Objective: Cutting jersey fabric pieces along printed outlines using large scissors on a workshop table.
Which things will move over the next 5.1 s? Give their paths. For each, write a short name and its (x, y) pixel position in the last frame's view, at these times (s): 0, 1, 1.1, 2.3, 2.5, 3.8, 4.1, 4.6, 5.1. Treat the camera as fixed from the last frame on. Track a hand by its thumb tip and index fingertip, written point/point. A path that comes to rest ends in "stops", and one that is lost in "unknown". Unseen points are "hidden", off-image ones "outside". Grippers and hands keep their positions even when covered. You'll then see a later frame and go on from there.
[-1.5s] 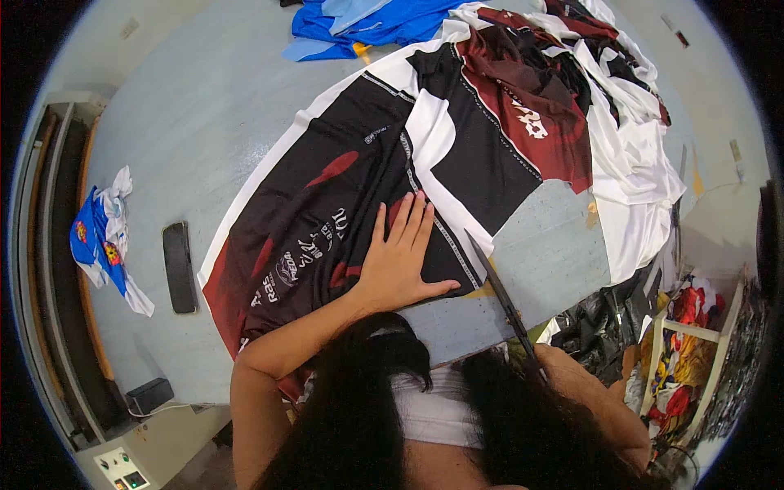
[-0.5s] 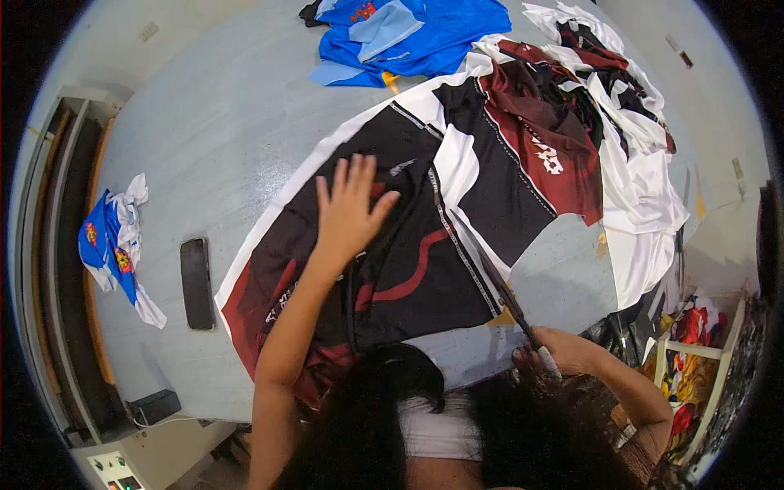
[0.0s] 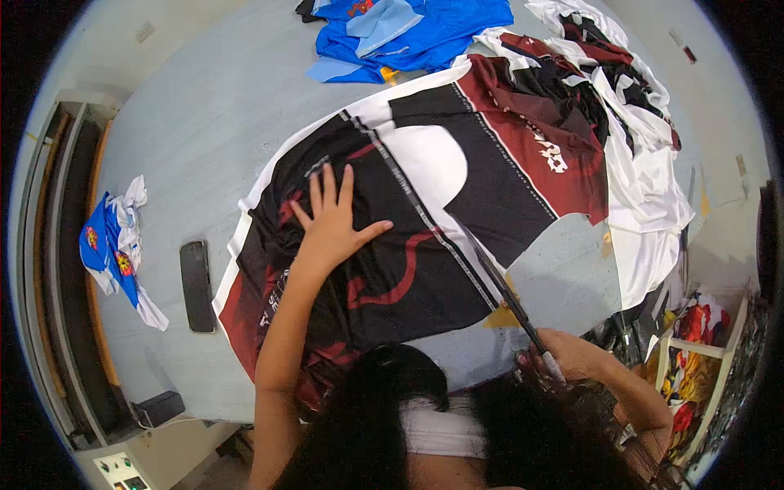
large tailor's scissors: (511, 298) (462, 252) (462, 251) (427, 199) (413, 186) (390, 166) (379, 160) (407, 186) (408, 189)
black and maroon jersey panel with logos: (343, 257) (321, 260) (320, 259) (306, 264) (303, 267) (299, 272) (302, 274) (319, 264) (305, 276)
left hand: (394, 221)/(354, 167) (435, 253)/(392, 182) (435, 253)/(391, 183) (405, 231)/(370, 164) (407, 237)/(373, 168) (394, 280)/(371, 200) (386, 287)/(361, 206) (363, 274)/(343, 192) (514, 416)/(541, 408)
right hand: (519, 361)/(531, 348) (471, 312)/(499, 317) (469, 311)/(497, 317) (429, 235)/(461, 258) (414, 219)/(449, 247) (384, 181)/(410, 211) (381, 182)/(411, 207) (452, 221)/(443, 236) (434, 198)/(437, 226)

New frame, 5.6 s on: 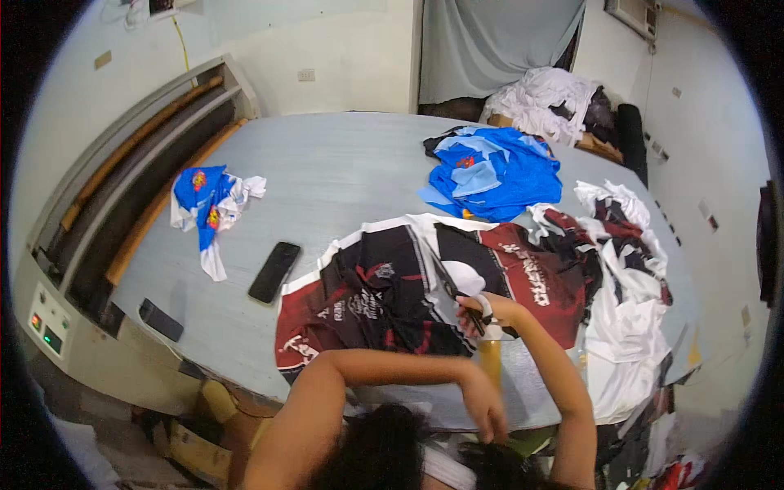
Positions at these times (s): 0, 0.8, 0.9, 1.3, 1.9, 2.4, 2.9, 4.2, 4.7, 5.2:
large tailor's scissors: (450, 288) (429, 272) (427, 268) (445, 271) (617, 310) (602, 335) (591, 370) (576, 348) stops
black and maroon jersey panel with logos: (365, 300) (371, 324) (367, 324) (368, 324) (368, 316) (472, 319) (481, 323) (439, 319) (415, 302) (386, 283)
white sheet with maroon and black jersey prints: (588, 269) (588, 269) (588, 269) (576, 272) (622, 278) (628, 282) (618, 278) stops
left hand: (484, 440)/(495, 446) (391, 276)/(379, 238) (389, 281)/(377, 238) (384, 280)/(372, 239) (423, 273)/(414, 236) (574, 291)/(569, 264) (428, 301)/(410, 279) (420, 335)/(419, 318) (338, 239)/(324, 226) (303, 235)/(290, 223)
right hand: (460, 299)/(461, 318) (424, 284)/(432, 306) (417, 272)/(423, 295) (439, 288)/(448, 306) (620, 311)/(613, 320) (601, 343)/(591, 357) (584, 385)/(584, 392) (566, 378)/(578, 373) (560, 372)/(573, 357) (439, 404)/(443, 372)

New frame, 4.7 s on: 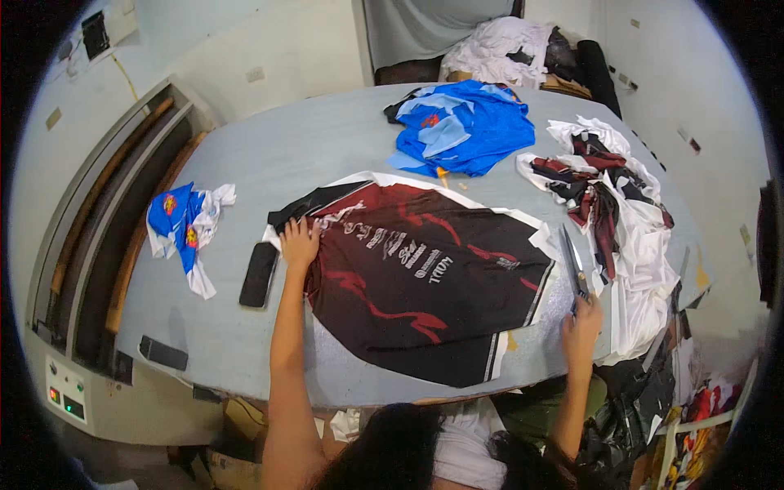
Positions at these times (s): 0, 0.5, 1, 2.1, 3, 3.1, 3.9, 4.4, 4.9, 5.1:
black and maroon jersey panel with logos: (410, 272) (374, 260) (420, 283) (406, 268) (387, 283) (385, 285) (398, 280) stops
left hand: (318, 226)/(301, 217) (282, 231)/(268, 222) (425, 259)/(425, 244) (334, 202)/(325, 193) (459, 194)/(457, 185) (455, 184)/(453, 179) (476, 177)/(469, 165) (454, 141)/(442, 141) (432, 146)/(428, 147) (432, 157)/(427, 153)
right hand: (571, 315)/(582, 297) (455, 372)/(452, 338) (519, 358)/(519, 337) (460, 361)/(468, 330) (483, 387)/(481, 360) (484, 397)/(482, 370) (494, 396)/(493, 375) (510, 363)/(505, 339) (557, 334)/(570, 315) (561, 340)/(576, 322)

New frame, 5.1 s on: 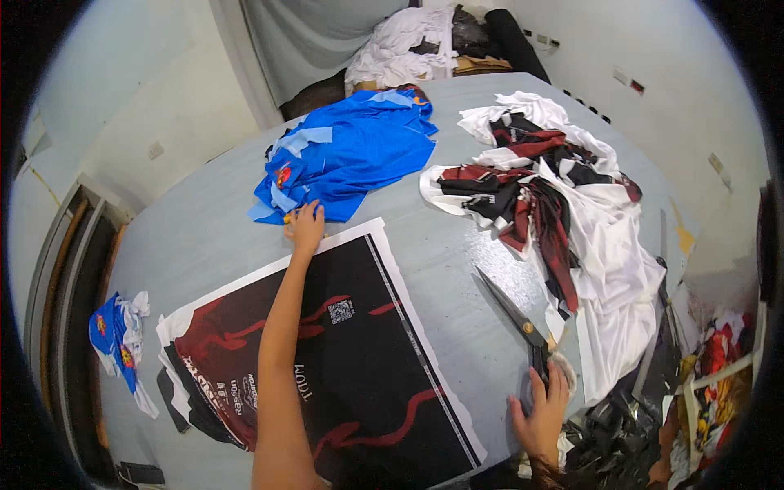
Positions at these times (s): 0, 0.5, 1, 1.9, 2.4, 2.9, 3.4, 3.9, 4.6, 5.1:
large tailor's scissors: (530, 333) (472, 250) (357, 162) (505, 311) (531, 353) (544, 444) (501, 458) (495, 462) stops
black and maroon jersey panel with logos: (318, 367) (315, 371) (297, 367) (326, 375) (310, 354) (299, 356) (304, 357) stops
pile of blue jersey pieces: (349, 149) (323, 160) (310, 155) (286, 185) stops
left hand: (323, 207)/(318, 201) (384, 320)/(378, 292) (393, 326)/(387, 299) (362, 283)/(355, 252) (427, 376)/(435, 348) (423, 418)/(428, 395) (448, 418)/(439, 372) (448, 423)/(430, 369) unknown
right hand: (517, 402)/(534, 377) (500, 268)/(494, 267) (351, 164)/(359, 163) (544, 340)/(542, 336) (551, 411)/(561, 386) outside/(553, 484) outside outside outside outside

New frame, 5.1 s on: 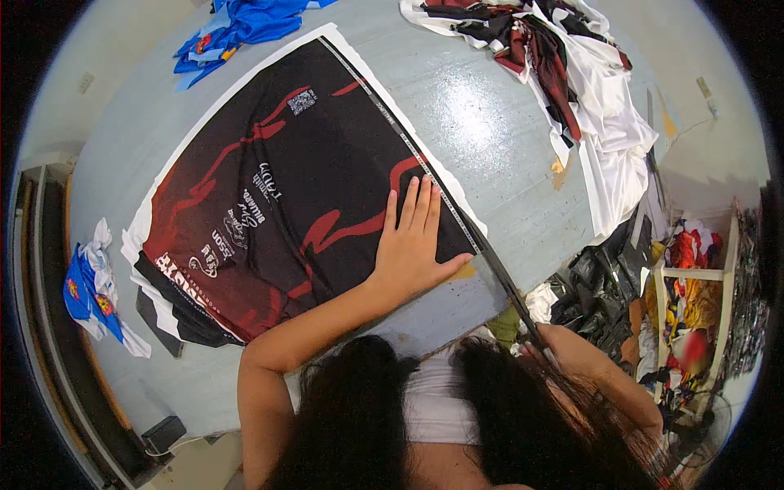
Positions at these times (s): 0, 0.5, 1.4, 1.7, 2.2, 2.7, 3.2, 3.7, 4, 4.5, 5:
large tailor's scissors: (514, 296) (507, 281) (500, 263) (493, 254) (486, 236) (477, 221) (469, 206) (478, 208) (481, 216) (490, 231) (494, 237)
black and maroon jersey panel with logos: (290, 200) (287, 199) (286, 204) (287, 204) (285, 203) (278, 195) (267, 209) stops
left hand: (467, 257)/(433, 187) (465, 251)/(434, 189) (466, 249)/(433, 188) (458, 240)/(433, 188) (456, 240)/(435, 189) (456, 242)/(436, 192) (510, 369)/(572, 342) (582, 485)/(585, 486) outside (524, 485)/outside (502, 311)/(501, 329)
right hand: (524, 353)/(528, 345) (514, 336)/(522, 329) (504, 313)/(519, 312) (491, 298)/(514, 300) (483, 277)/(510, 283) (473, 267)/(498, 264) (494, 280)/(494, 267) (503, 269)/(502, 256) (501, 267)/(501, 257) (517, 280)/(516, 276) (521, 277)/(521, 282)

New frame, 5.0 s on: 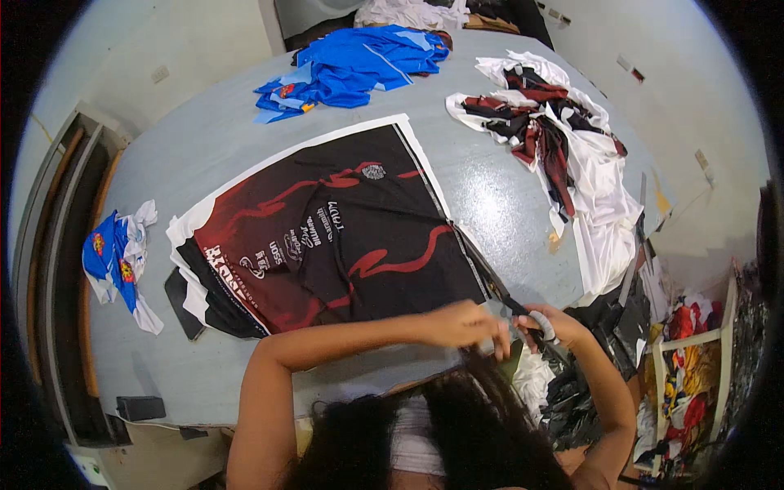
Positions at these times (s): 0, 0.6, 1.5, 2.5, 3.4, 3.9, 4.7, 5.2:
large tailor's scissors: (499, 288) (506, 305) (489, 294) (490, 285) (490, 286) (489, 284) (484, 274) (479, 265)
left hand: (502, 330)/(500, 353) (440, 261)/(447, 242) (441, 249)/(428, 215) (443, 237)/(428, 195) (445, 239)/(429, 195) unknown
right hand: (519, 319)/(519, 328) (524, 349)/(523, 353) (490, 332)/(507, 341) (493, 325)/(505, 331) (491, 326)/(507, 330) (484, 318)/(507, 330) (477, 301)/(497, 318) (472, 292)/(491, 305)

